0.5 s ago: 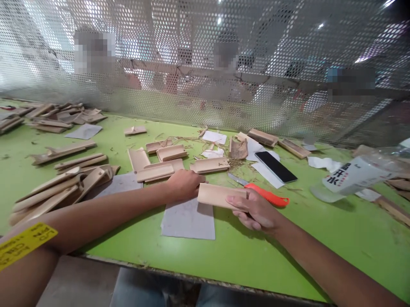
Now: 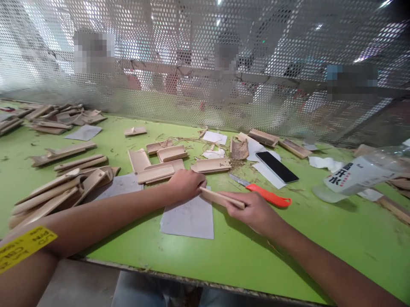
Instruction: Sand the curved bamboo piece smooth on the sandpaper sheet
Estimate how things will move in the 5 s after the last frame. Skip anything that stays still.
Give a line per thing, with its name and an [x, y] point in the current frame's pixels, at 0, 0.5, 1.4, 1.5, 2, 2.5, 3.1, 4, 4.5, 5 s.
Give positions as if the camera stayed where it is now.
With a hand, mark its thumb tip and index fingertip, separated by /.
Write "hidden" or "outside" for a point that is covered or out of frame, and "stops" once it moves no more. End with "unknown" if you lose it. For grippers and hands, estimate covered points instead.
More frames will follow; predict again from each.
curved bamboo piece: [222, 199] [214, 223] [205, 244] [214, 223] [205, 238] [208, 238] [210, 245] [212, 250] [237, 200] [212, 204]
pale gray sandpaper sheet: [188, 211] [187, 211] [176, 223] [176, 223] [178, 222] [180, 222] [183, 221] [182, 224] [177, 233] hidden
left hand: [200, 185]/[197, 190] [201, 182]/[196, 189] [203, 175]/[196, 185] [203, 174]/[196, 185] [203, 173]/[196, 184] [206, 173]/[197, 185] [206, 172]/[195, 186] [205, 175]/[195, 187] [205, 189]/[194, 195] unknown
right hand: [224, 208]/[214, 199] [221, 222]/[204, 210] [219, 243]/[195, 220] [219, 236]/[199, 216] [219, 241]/[196, 215] [220, 248]/[196, 221] [223, 254]/[199, 223] [219, 260]/[197, 230] [242, 207]/[228, 214] [208, 217]/[206, 211]

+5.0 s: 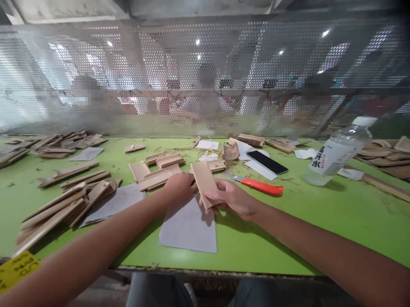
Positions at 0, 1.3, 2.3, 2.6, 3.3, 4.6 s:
curved bamboo piece: [206, 184] [219, 192] [222, 194] [220, 198] [219, 204] [216, 213]
right hand: [202, 192]/[202, 193] [208, 194]/[205, 193] [217, 196]/[211, 192] [219, 202]/[209, 195] [217, 209]/[223, 215] [213, 214]/[222, 219]

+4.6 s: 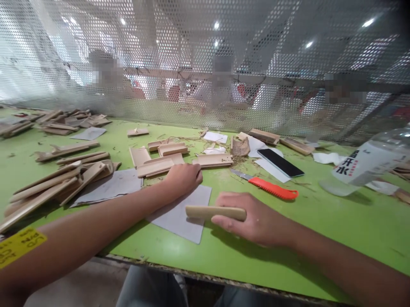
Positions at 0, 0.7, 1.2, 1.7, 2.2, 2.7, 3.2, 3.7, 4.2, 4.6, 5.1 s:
curved bamboo piece: [216, 213] [217, 216] [219, 203] [217, 210] [216, 213] [221, 197] [224, 196] [224, 192] [222, 196] [223, 197] [221, 208]
pale gray sandpaper sheet: [182, 211] [182, 213] [182, 212] [176, 218] [176, 218] [182, 215] [195, 221] [204, 219] [183, 212] stops
left hand: [198, 173]/[194, 178] [199, 172]/[195, 178] [199, 172]/[194, 179] [200, 172]/[194, 179] [200, 172]/[194, 179] [203, 173]/[192, 184] [201, 177]/[194, 180] [195, 182]/[186, 185] [202, 178]/[193, 183] stops
right hand: [213, 215]/[223, 221] [216, 219]/[215, 224] [216, 210]/[220, 216] [216, 219]/[215, 221] [215, 219]/[217, 223] [218, 203]/[225, 212] [220, 200]/[234, 208] [222, 196]/[235, 204] [220, 201]/[229, 210] [219, 205]/[216, 207] [219, 209]/[202, 199]

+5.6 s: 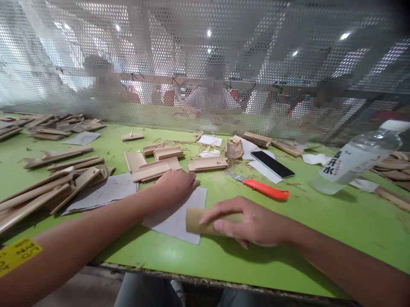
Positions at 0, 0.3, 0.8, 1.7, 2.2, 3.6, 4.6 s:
curved bamboo piece: [214, 223] [214, 224] [215, 215] [215, 210] [212, 218] [216, 202] [216, 202]
right hand: [214, 222]/[203, 224] [214, 219]/[206, 224] [216, 220]/[207, 225] [215, 212]/[207, 217] [213, 216]/[205, 221] [216, 209]/[202, 192] [217, 206]/[203, 190]

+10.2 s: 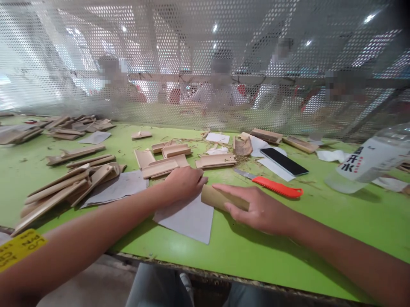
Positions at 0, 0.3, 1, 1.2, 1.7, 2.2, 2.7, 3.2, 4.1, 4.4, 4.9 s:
curved bamboo piece: [225, 200] [226, 201] [223, 207] [223, 209] [222, 211] [225, 201] [221, 214] [223, 207] [222, 209] [223, 203] [221, 212]
right hand: [225, 213]/[208, 191] [227, 212]/[209, 191] [225, 215]/[207, 194] [225, 219]/[206, 195] [225, 219]/[204, 195] [227, 212]/[209, 191] [226, 219]/[203, 198] [226, 218]/[205, 198] [226, 217]/[206, 196] [225, 214]/[207, 193] [225, 217]/[205, 197]

